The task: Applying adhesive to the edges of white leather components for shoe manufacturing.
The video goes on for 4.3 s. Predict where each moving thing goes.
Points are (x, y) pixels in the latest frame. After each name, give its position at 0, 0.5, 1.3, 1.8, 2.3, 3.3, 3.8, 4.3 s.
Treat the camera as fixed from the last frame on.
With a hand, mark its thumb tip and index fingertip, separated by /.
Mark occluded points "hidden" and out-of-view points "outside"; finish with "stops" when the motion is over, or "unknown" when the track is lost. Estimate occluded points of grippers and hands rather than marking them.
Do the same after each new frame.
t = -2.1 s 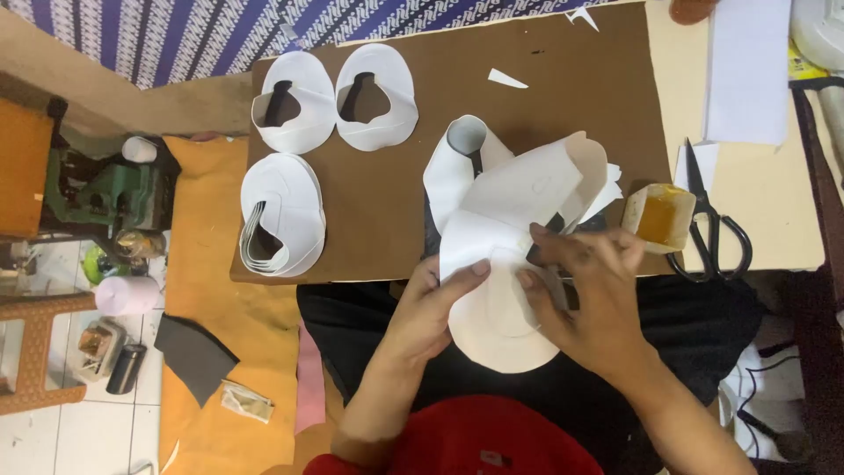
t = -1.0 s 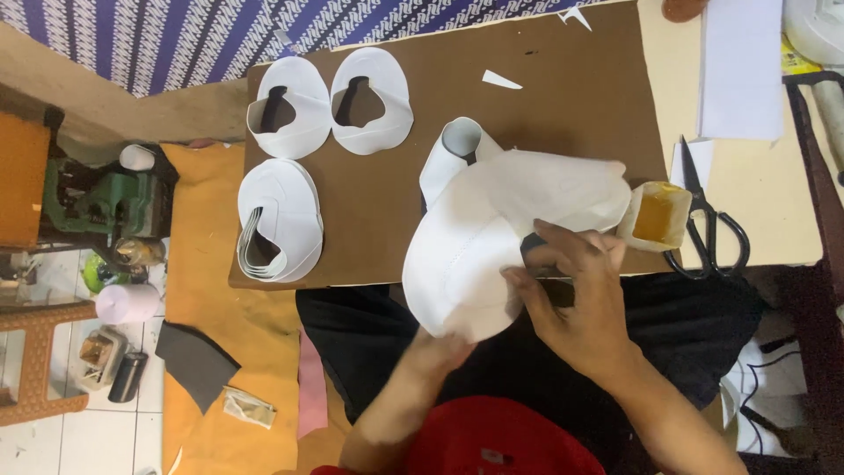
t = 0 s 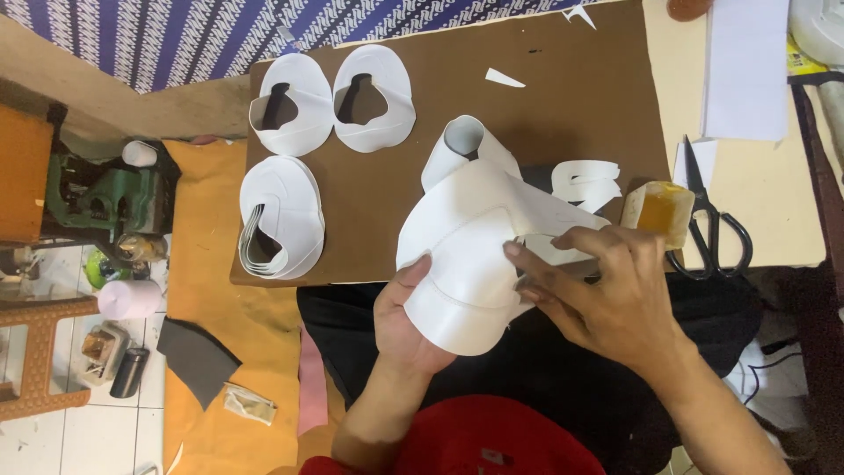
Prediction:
white leather shoe upper: (477, 248) (477, 247) (468, 239) (477, 255) (460, 230) (488, 249) (482, 271) (488, 257)
left hand: (425, 253)/(465, 222) (418, 231)/(485, 209) (481, 274)/(471, 294) (478, 270)/(472, 285) (451, 270)/(455, 234) (487, 279)/(485, 270) (487, 295)/(484, 288) (487, 279)/(487, 275)
right hand: (530, 284)/(518, 260) (521, 300)/(528, 269) (503, 287)/(513, 255) (532, 316)/(537, 287) (626, 246)/(662, 224) (582, 296)/(573, 275) (555, 284)/(524, 277) (535, 296)/(512, 282)

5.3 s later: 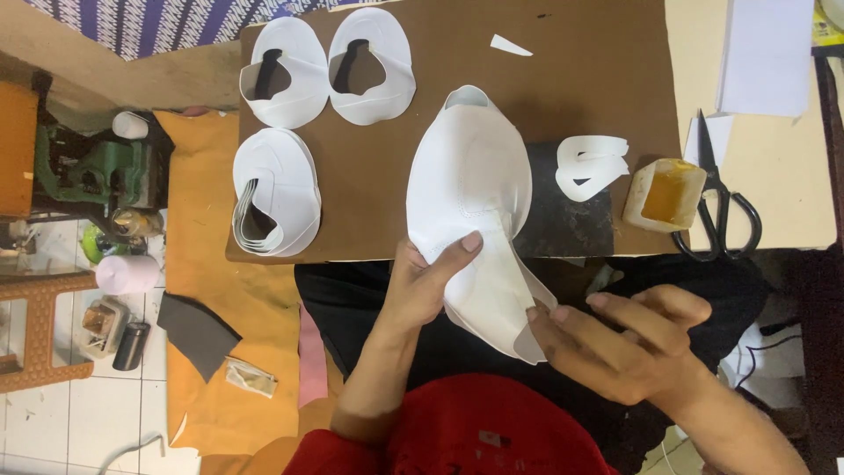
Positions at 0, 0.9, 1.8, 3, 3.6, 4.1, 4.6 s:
white leather shoe upper: (475, 235) (482, 78) (458, 48) (465, 50) stops
white leather shoe upper: (468, 98) (468, 98) (468, 98) (446, 149) (473, 194) (521, 231) (478, 247)
left hand: (475, 238)/(480, 219) (417, 90)/(424, 60) (418, 71)/(423, 84) (454, 137)/(408, 149) (434, 176)/(450, 172) (450, 190)/(498, 190) (436, 198)/(484, 173)
right hand: (542, 301)/(544, 335) (550, 72)/(602, 9) (502, 55)/(531, 28) (516, 40)/(548, 21) (570, 168)/(608, 130) (632, 200)/(660, 203) (671, 223)/(681, 217)

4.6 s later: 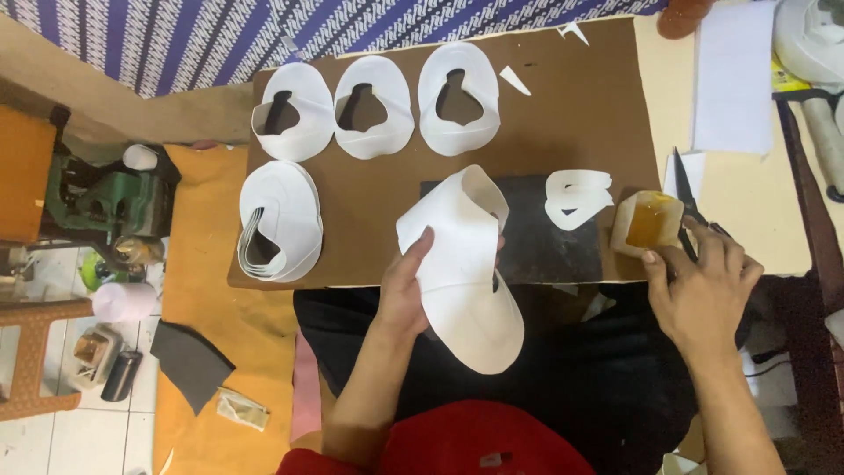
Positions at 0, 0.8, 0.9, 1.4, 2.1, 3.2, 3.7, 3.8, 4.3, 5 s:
white leather shoe upper: (462, 268) (478, 306) (480, 303) (479, 303) (480, 302) (484, 276) (486, 282) (483, 283) (478, 288) (462, 247)
left hand: (431, 230)/(474, 208) (448, 271)/(458, 242) (449, 271)/(457, 246) (451, 267)/(462, 236) (435, 248)/(447, 233) (495, 263)/(488, 272) (488, 268)/(481, 276) (484, 259)/(478, 272) (468, 259)/(475, 253) (438, 284)/(468, 242)
right hand: (648, 254)/(658, 249) (544, 282)/(528, 264) (546, 274)/(524, 260) (553, 272)/(525, 254) (547, 302)/(507, 294) (513, 291)/(498, 266) (512, 296)/(494, 275) (510, 297)/(496, 278) (521, 303)/(516, 267) (498, 265)/(516, 229)

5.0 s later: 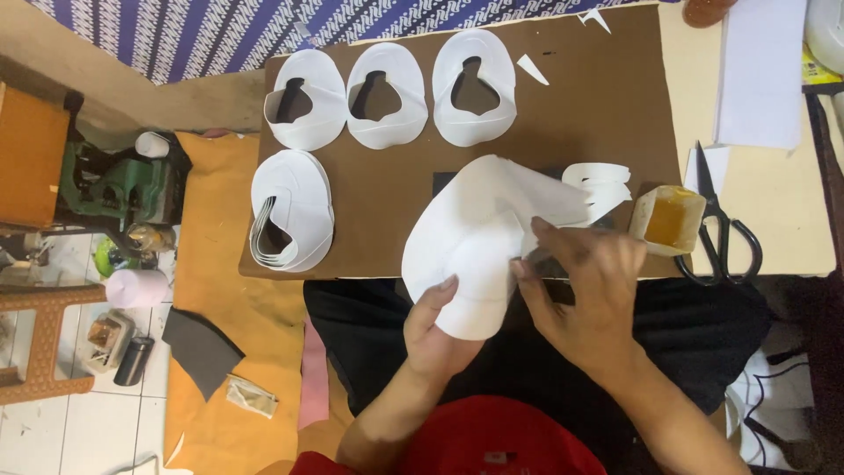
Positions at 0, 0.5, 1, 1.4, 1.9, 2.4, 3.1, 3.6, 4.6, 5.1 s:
white leather shoe upper: (477, 240) (472, 251) (473, 248) (467, 228) (467, 240) (462, 238) (488, 245) (485, 245) (502, 246) (504, 258)
left hand: (454, 278)/(486, 235) (440, 265)/(473, 225) (434, 251)/(468, 217) (443, 261)/(463, 226) (464, 243)/(454, 203) (444, 246)/(451, 216) (472, 260)/(479, 224) (469, 254)/(487, 223) (501, 280)/(508, 274) (504, 277)/(510, 275)
right hand: (516, 260)/(537, 223) (527, 271)/(512, 247) (524, 301)/(533, 289) (531, 281)/(549, 245) (646, 239)/(673, 219) (661, 239)/(674, 237) (566, 307)/(556, 249) (546, 308)/(525, 262) (549, 299)/(537, 274) (555, 282)/(543, 261)

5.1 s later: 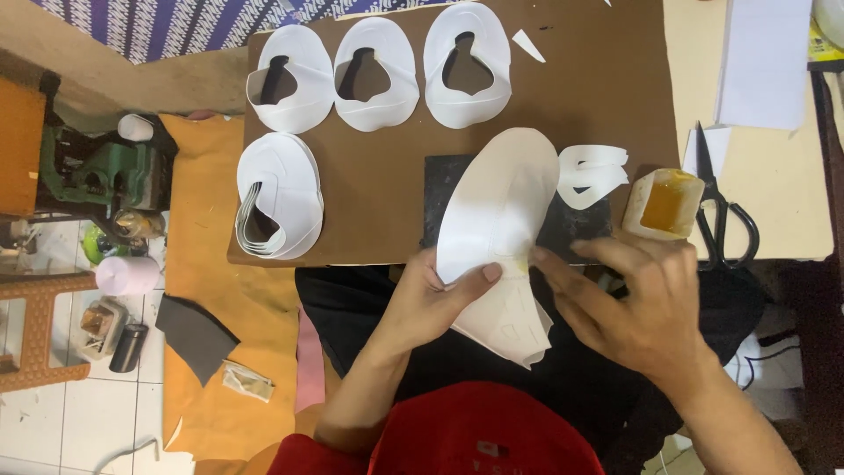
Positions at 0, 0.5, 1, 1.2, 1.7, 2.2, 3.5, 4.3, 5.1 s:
white leather shoe upper: (497, 248) (489, 236) (485, 234) (476, 225) (599, 80) (578, 53) (565, 59) stops
stack of white U-shaped leather pieces: (591, 174) (591, 174) (591, 174) (591, 174) (591, 174) (591, 174) (600, 174) (600, 179) (472, 199)
left hand: (497, 268)/(504, 266) (484, 241)/(490, 241) (476, 226)/(483, 209) (458, 212)/(462, 183) (533, 89)/(535, 62) (527, 85)/(515, 86) (582, 195)/(573, 165) (582, 188)/(564, 179) (451, 196)/(442, 198)
right hand: (551, 272)/(538, 251) (548, 284)/(525, 278) (554, 300)/(553, 319) (585, 255)/(639, 179) (656, 80)/(744, 4) (619, 58)/(667, 2) (703, 233)/(734, 206) (633, 210)/(657, 210) (651, 239)/(671, 227)

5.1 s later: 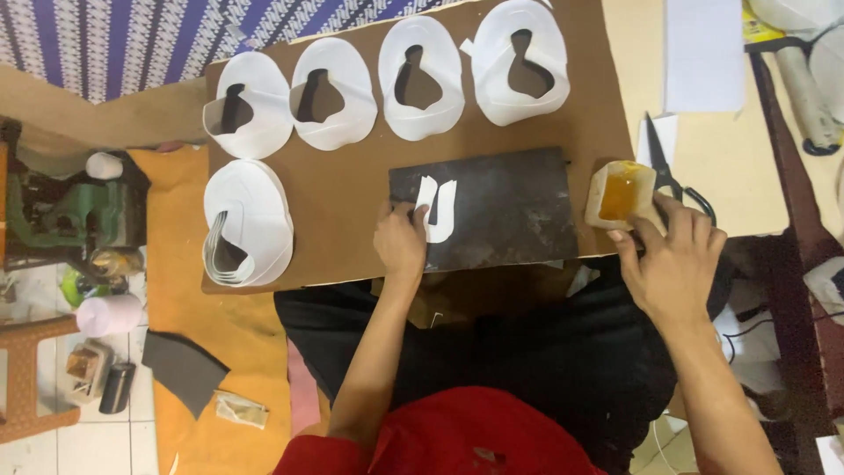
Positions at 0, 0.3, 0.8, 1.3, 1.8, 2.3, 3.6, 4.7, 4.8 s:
stack of white U-shaped leather pieces: (437, 208) (432, 207) (417, 206) stops
left hand: (423, 205)/(415, 208) (417, 208)/(415, 208) (475, 188)/(466, 181) (483, 201)/(472, 176) (486, 214)/(485, 191) (498, 226)/(504, 201) (491, 222)/(497, 206) (482, 221)/(498, 204) (480, 221)/(498, 205)
right hand: (614, 231)/(633, 218) (622, 235)/(637, 226) (631, 229)/(654, 236) (531, 203)/(515, 179) (518, 205)/(506, 171) (517, 183)/(502, 177) (533, 218)/(503, 213) (518, 253)/(501, 229) (505, 257)/(489, 233)

